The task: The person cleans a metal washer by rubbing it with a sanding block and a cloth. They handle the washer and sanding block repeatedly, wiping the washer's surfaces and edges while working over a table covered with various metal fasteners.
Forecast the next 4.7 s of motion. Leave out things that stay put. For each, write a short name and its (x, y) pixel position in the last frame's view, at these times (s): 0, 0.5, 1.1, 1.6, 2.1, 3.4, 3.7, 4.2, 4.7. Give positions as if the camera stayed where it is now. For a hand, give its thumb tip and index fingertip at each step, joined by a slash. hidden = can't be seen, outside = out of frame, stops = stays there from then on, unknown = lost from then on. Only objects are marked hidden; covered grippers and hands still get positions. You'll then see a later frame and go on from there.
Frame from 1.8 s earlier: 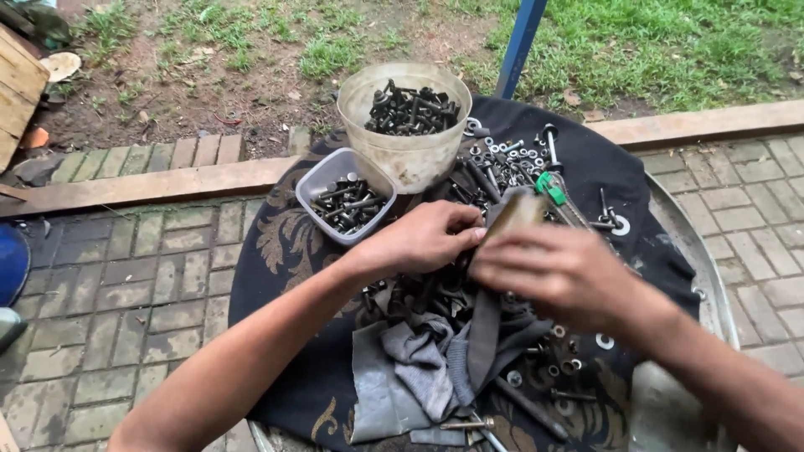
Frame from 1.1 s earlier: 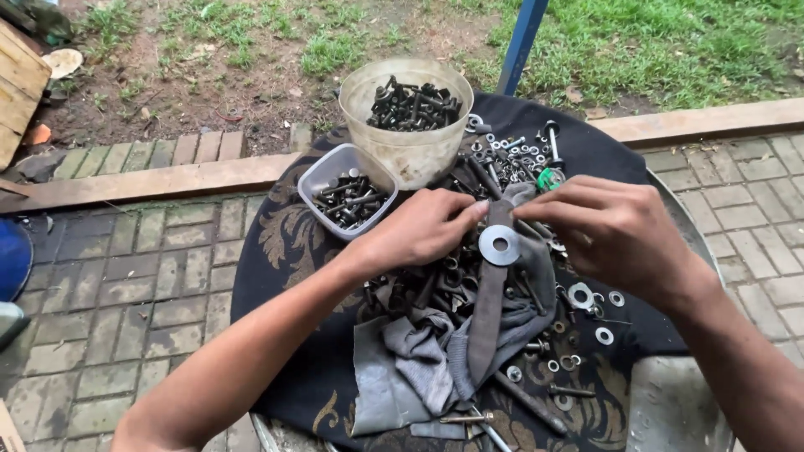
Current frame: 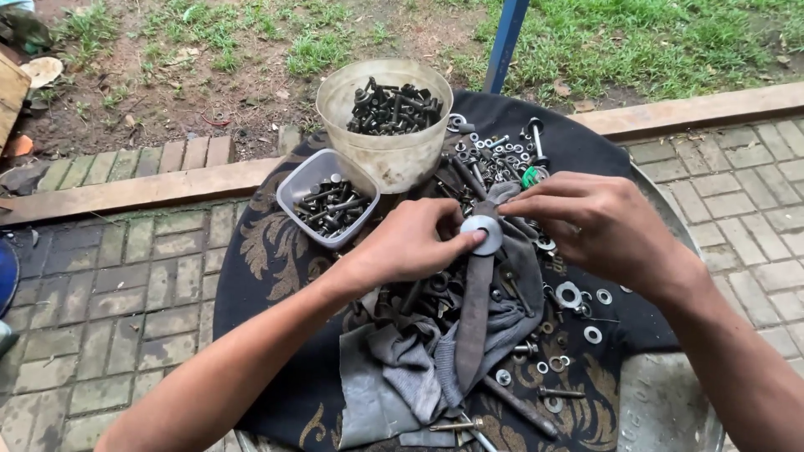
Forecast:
large flat metal washer: (481, 235) (468, 225) (468, 225) (468, 228) (472, 227) (476, 226) (477, 236) (476, 253) (476, 254)
folded sandpaper sanding block: (515, 201) (521, 195) (521, 211) (526, 222) (549, 234) (546, 240) (547, 233) (550, 240) (545, 233)
left hand: (483, 234)/(458, 244) (470, 212)/(454, 231) (471, 214)/(456, 232) (467, 215)/(457, 235) (469, 213)/(449, 233) (473, 215)/(452, 234) (478, 223)/(463, 241) (483, 242)/(450, 249) (480, 239)/(468, 252)
right hand: (530, 217)/(499, 210) (526, 235)/(477, 228) (523, 259)/(475, 249) (519, 274)/(474, 253) (532, 267)/(495, 230) (524, 271)/(491, 238) (530, 261)/(494, 228) (527, 273)/(490, 238) (536, 275)/(489, 236)

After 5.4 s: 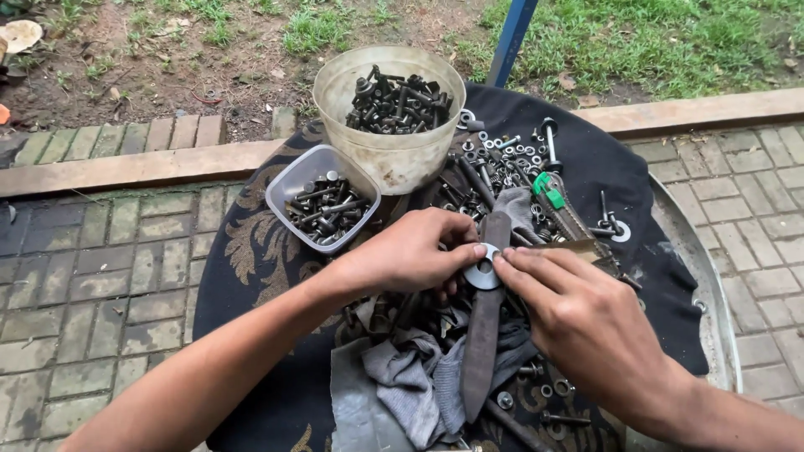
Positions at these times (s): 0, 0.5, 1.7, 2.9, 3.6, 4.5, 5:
right hand: (553, 301)/(501, 260) (545, 301)/(499, 263) (542, 300)/(502, 253) (546, 300)/(503, 253) (537, 304)/(506, 261) (549, 282)/(504, 242) (534, 312)/(503, 271)

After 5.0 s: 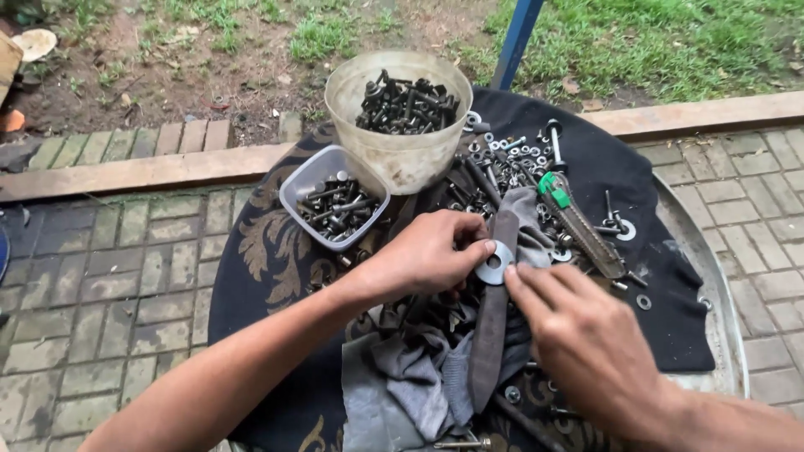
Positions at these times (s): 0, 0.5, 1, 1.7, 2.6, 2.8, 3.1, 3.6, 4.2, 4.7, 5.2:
large flat metal washer: (494, 262) (493, 262) (494, 262) (495, 260) (494, 257) (494, 261) (501, 250) (520, 243) (507, 272) (503, 266) (534, 233)
folded sandpaper sanding block: hidden hidden (513, 236) (550, 262) (550, 255) (558, 269) (535, 230) (543, 228) (538, 223) (543, 224) (578, 245)
left hand: (495, 245)/(479, 258) (495, 244)/(475, 257) (493, 244)/(473, 257) (497, 243)/(479, 258) (495, 242)/(474, 251) (496, 246)/(475, 253) (502, 230)/(491, 236) (513, 247)/(519, 246) (509, 282)/(502, 261) (505, 270)/(493, 240) (540, 238)/(549, 222)
right hand: (540, 308)/(510, 268) (541, 324)/(504, 277) (541, 252)/(510, 242) (532, 328)/(495, 289) (551, 313)/(493, 277) (535, 326)/(500, 277) (561, 245)/(535, 225) (539, 226)/(531, 226) (535, 232)/(530, 221) (543, 222)/(538, 217) (578, 226)/(566, 229)

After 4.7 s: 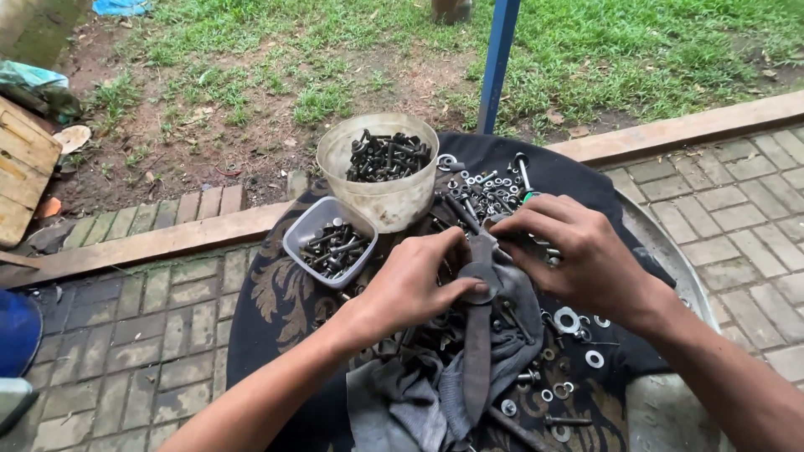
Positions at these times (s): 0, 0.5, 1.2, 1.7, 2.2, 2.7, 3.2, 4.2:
large flat metal washer: (477, 282) (482, 247) (486, 255) (473, 256) (464, 257) (465, 262) (469, 276) (481, 272)
folded sandpaper sanding block: (500, 241) (515, 252) (533, 209) (519, 212) (507, 230) (504, 243) (506, 249) (515, 251)
left hand: (480, 285)/(466, 261) (488, 251)/(492, 236) (487, 271)/(489, 256) (473, 262)/(479, 247) (470, 269)/(468, 255) (461, 268)/(451, 278) (475, 281)/(458, 291) (478, 281)/(461, 301)
right hand: (501, 239)/(495, 235) (513, 236)/(502, 240) (523, 274)/(492, 264) (496, 284)/(478, 276) (483, 302)/(464, 290) (510, 324)/(463, 299) (511, 332)/(469, 318) (525, 335)/(480, 320)

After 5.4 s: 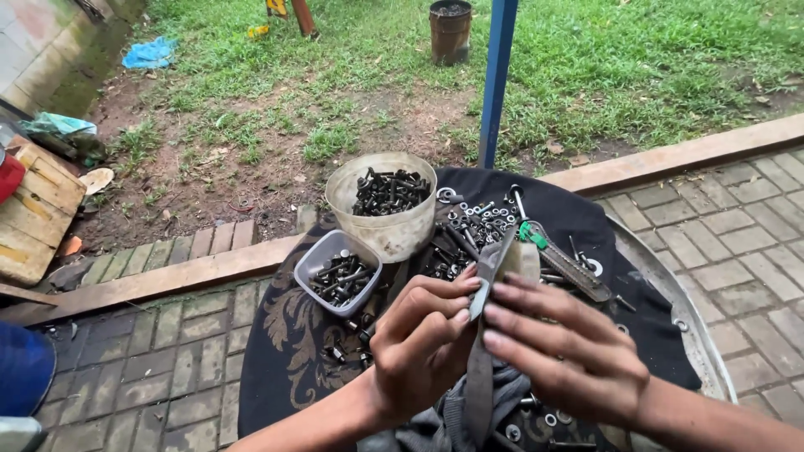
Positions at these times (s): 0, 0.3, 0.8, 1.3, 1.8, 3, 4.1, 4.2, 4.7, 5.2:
large flat metal washer: (479, 300) (477, 303) (480, 312) (484, 308) (470, 273) (470, 295) (469, 297) (464, 298) hidden hidden
folded sandpaper sanding block: (514, 269) (516, 257) (518, 260) (521, 256) (508, 260) (517, 250) (510, 267) (507, 260) (510, 261) (507, 271)
left hand: (472, 317)/(465, 327) (473, 312)/(446, 345) (480, 319)/(447, 353) (480, 316)/(449, 343) (480, 280)/(473, 263) (477, 288)/(464, 305) (470, 295)/(460, 311) (470, 294)/(455, 308) (467, 295)/(465, 310) (470, 308)/(466, 314)
right hand: (508, 362)/(482, 343) (529, 323)/(490, 307) (523, 326)/(492, 305) (518, 285)/(496, 280) (511, 283)/(495, 277) (514, 312)/(479, 295) (499, 346)/(470, 325) (503, 339)/(470, 320) (493, 340)/(467, 325) (498, 364)/(466, 345)

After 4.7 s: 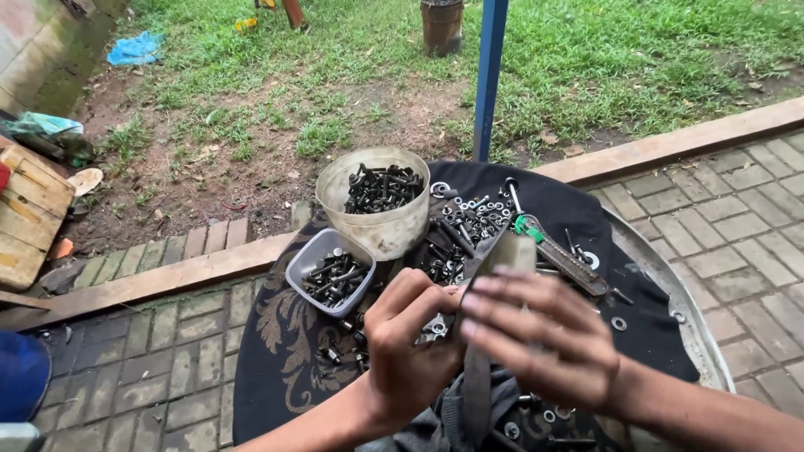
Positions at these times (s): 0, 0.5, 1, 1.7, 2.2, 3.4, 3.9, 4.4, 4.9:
folded sandpaper sanding block: (504, 261) (501, 272) (498, 269) (501, 263) (511, 263) (510, 248) (514, 243) (511, 247) (516, 243)
left hand: (461, 297)/(459, 312) (464, 310)/(461, 317) (465, 305)/(457, 314) (462, 302)/(457, 314) (477, 304)/(465, 320) (470, 302)/(442, 336) stops
right hand: (488, 344)/(461, 328) (493, 368)/(460, 349) (493, 371)/(454, 350) (483, 355)/(462, 330) (531, 351)/(472, 316) (517, 323)/(476, 298) (528, 320)/(477, 291) stops

